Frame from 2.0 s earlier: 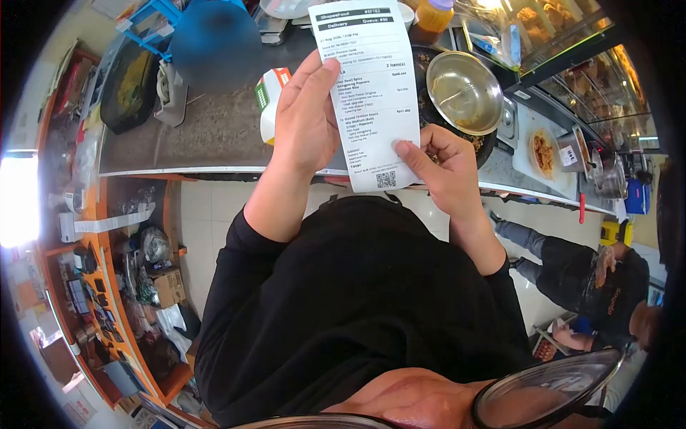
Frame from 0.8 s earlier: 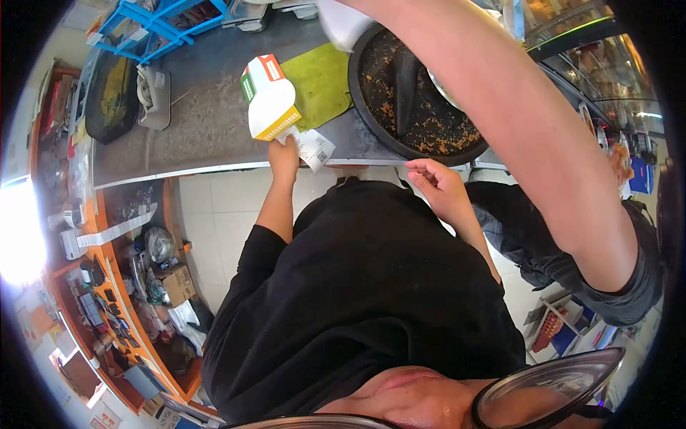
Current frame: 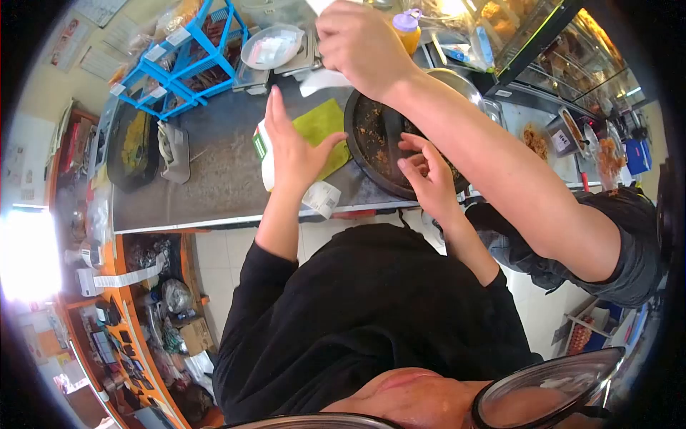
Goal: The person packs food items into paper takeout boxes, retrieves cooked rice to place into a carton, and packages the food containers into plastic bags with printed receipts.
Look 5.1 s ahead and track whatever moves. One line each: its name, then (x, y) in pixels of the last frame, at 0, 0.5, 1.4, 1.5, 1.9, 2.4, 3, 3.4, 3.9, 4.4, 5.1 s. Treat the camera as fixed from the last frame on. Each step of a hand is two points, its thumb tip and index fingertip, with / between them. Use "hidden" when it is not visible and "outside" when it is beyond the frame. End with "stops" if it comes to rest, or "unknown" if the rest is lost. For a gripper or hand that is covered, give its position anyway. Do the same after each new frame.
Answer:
white paper liner sheet: (327, 48) (324, 128) (355, 151) (356, 153) (359, 168) (294, 171) (274, 166) (278, 162) (296, 162) (298, 169) (305, 169)
left hand: (337, 125)/(284, 90) (294, 137)/(298, 120) (295, 183)/(303, 179) (291, 186)/(302, 183) (293, 201)/(291, 192) (230, 186)/(229, 189) (225, 168)/(221, 153) (239, 170)/(242, 165) (280, 183)/(277, 161) (297, 195)/(288, 169) (292, 184)/(293, 174)
right hand: (401, 163)/(404, 138) (420, 140)/(406, 135) (413, 143)/(401, 130) (414, 134)/(403, 125) (409, 140)/(398, 133) (352, 137)/(344, 135) (302, 143)/(310, 129) (293, 136)/(307, 118) (314, 138)/(320, 116) (295, 174)/(289, 162) (302, 176)/(294, 165)

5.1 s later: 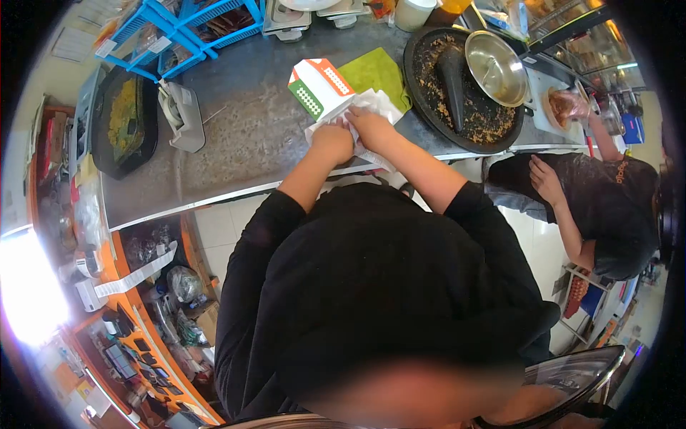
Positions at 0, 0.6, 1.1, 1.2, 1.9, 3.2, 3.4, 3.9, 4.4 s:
white paper liner sheet: (355, 121) (347, 125) (351, 113) (340, 112) (340, 112) hidden hidden hidden hidden
left hand: (347, 138)/(343, 126) (345, 156)/(348, 151) (357, 164)/(357, 129) (366, 175)/(358, 135) (521, 303)/(524, 303) (556, 175)/(552, 174) (552, 148)/(549, 144) (539, 122)/(537, 116) (547, 119)/(544, 115)
right hand: (358, 128)/(348, 116) (368, 114)/(366, 110) (388, 102)/(397, 83) (413, 121)/(427, 101) (582, 384)/(589, 385) (589, 238)/(586, 237) (573, 231)/(571, 230) (566, 217)/(564, 216) (567, 215)/(565, 215)

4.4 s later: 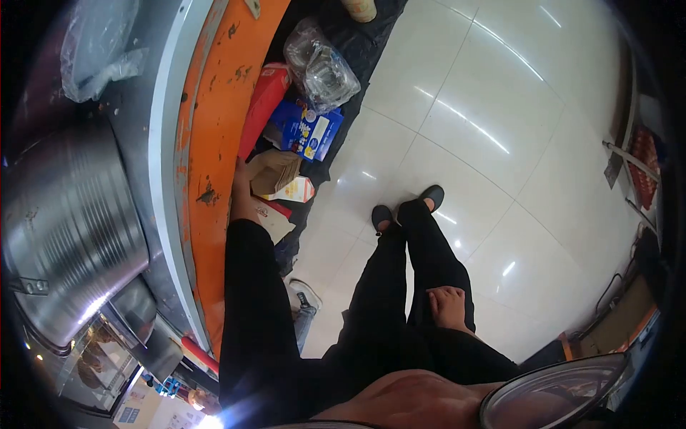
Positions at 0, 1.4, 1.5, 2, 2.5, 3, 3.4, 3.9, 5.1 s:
red takeout carton: (263, 107) (605, 190) hidden hidden hidden hidden hidden hidden hidden
right hand: (433, 295)/(431, 292) (660, 209)/(621, 127) unknown

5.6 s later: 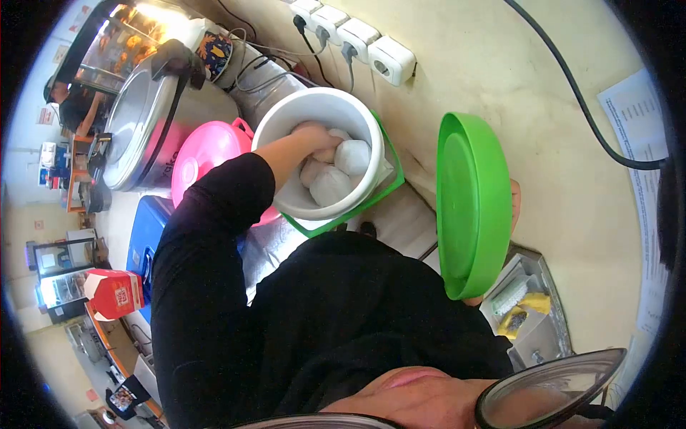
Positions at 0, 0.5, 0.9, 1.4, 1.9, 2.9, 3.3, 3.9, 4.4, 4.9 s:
green bucket lid: (474, 206) (361, 156) (306, 164) (312, 160) (264, 190) stops
orange rice ball: hidden (232, 150) (186, 203) (182, 206) (195, 205) (173, 227) (170, 237) (165, 305) (169, 376) (168, 394)
white rice wrapper paper: (319, 150) (231, 146) (185, 201) (180, 205) (187, 196) (168, 222) (166, 231) (165, 302) (155, 349) (158, 378)
left hand: (344, 145)/(322, 138) (205, 149)/(222, 132) (148, 207)/(184, 173) (171, 210)/(164, 179) (170, 210)/(178, 169) (134, 264)/(168, 188) (173, 250)/(171, 204) (158, 327)/(161, 268) (151, 365)/(147, 319) (145, 381)/(122, 346)
right hand: (486, 203)/(492, 186) (346, 162)/(345, 124) (284, 176)/(267, 137) (297, 159)/(283, 124) (206, 243)/(201, 168) (205, 256)/(193, 222) (189, 245)/(181, 221) (199, 333)/(152, 279) (175, 376)/(131, 358) (155, 374)/(140, 355)

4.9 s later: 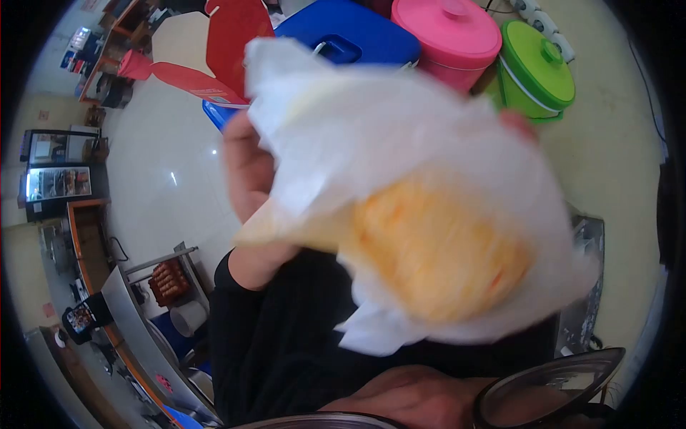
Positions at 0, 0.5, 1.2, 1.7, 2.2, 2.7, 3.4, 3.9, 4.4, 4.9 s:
red takeout carton: (212, 54) (238, 35) (254, 49) (257, 85) (259, 41) (228, 60) (178, 220) (149, 264) (132, 182) (132, 135)
orange rice ball: (442, 249) (328, 151) (217, 71) (219, 89) (244, 68) (232, 70) (169, 223) (146, 261) (136, 180) (132, 139)
white rice wrapper paper: (413, 193) outside (193, 46) (166, 19) outside outside (166, 142) (140, 198) (129, 136) (106, 119)
left hand: (289, 229)/(209, 126) (273, 70)/(174, 61) (278, 95)/(192, 58) (282, 110)/(187, 69) (272, 94)/(201, 57) (256, 88)/(213, 79) (182, 220)/(146, 218) (142, 264)/(131, 251) (141, 194)/(140, 184) (130, 150)/(126, 132)

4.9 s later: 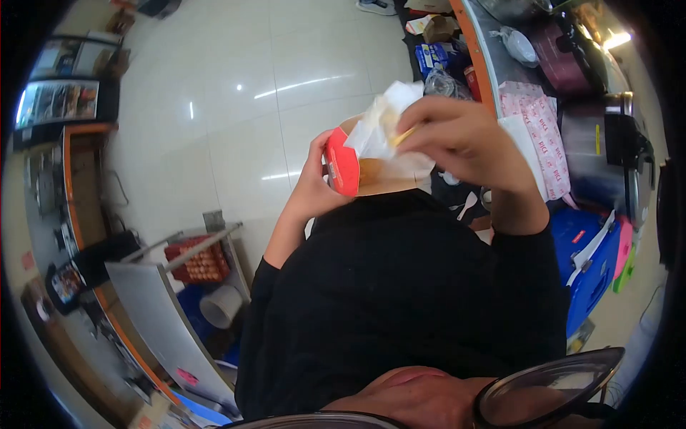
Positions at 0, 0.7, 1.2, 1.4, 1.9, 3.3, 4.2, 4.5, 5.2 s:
red takeout carton: (370, 161) (333, 81) (335, 95) (329, 92) (317, 92) (461, 373) (476, 420) outside (466, 425)
orange rice ball: (370, 172) (314, 95) (314, 109) (310, 103) (301, 87) hidden hidden hidden hidden
white rice wrapper paper: (386, 127) (334, 72) (327, 82) (324, 85) (320, 53) (384, 412) (375, 424) (392, 423) (418, 418)
left hand: (359, 192)/(337, 133) (304, 104)/(325, 55) (303, 119)/(327, 69) (309, 116)/(320, 62) (324, 111)/(315, 51) (445, 372)/(469, 365) (468, 418)/(480, 416) outside/(471, 428) outside/(464, 423)
right hand: (422, 142)/(411, 150) (349, 80)/(334, 70) (328, 104)/(328, 103) (322, 98)/(330, 102) (338, 61)/(325, 54) (372, 422)/(377, 419) (370, 425)/(372, 424) (385, 427)/(387, 426) (416, 415)/(416, 411)

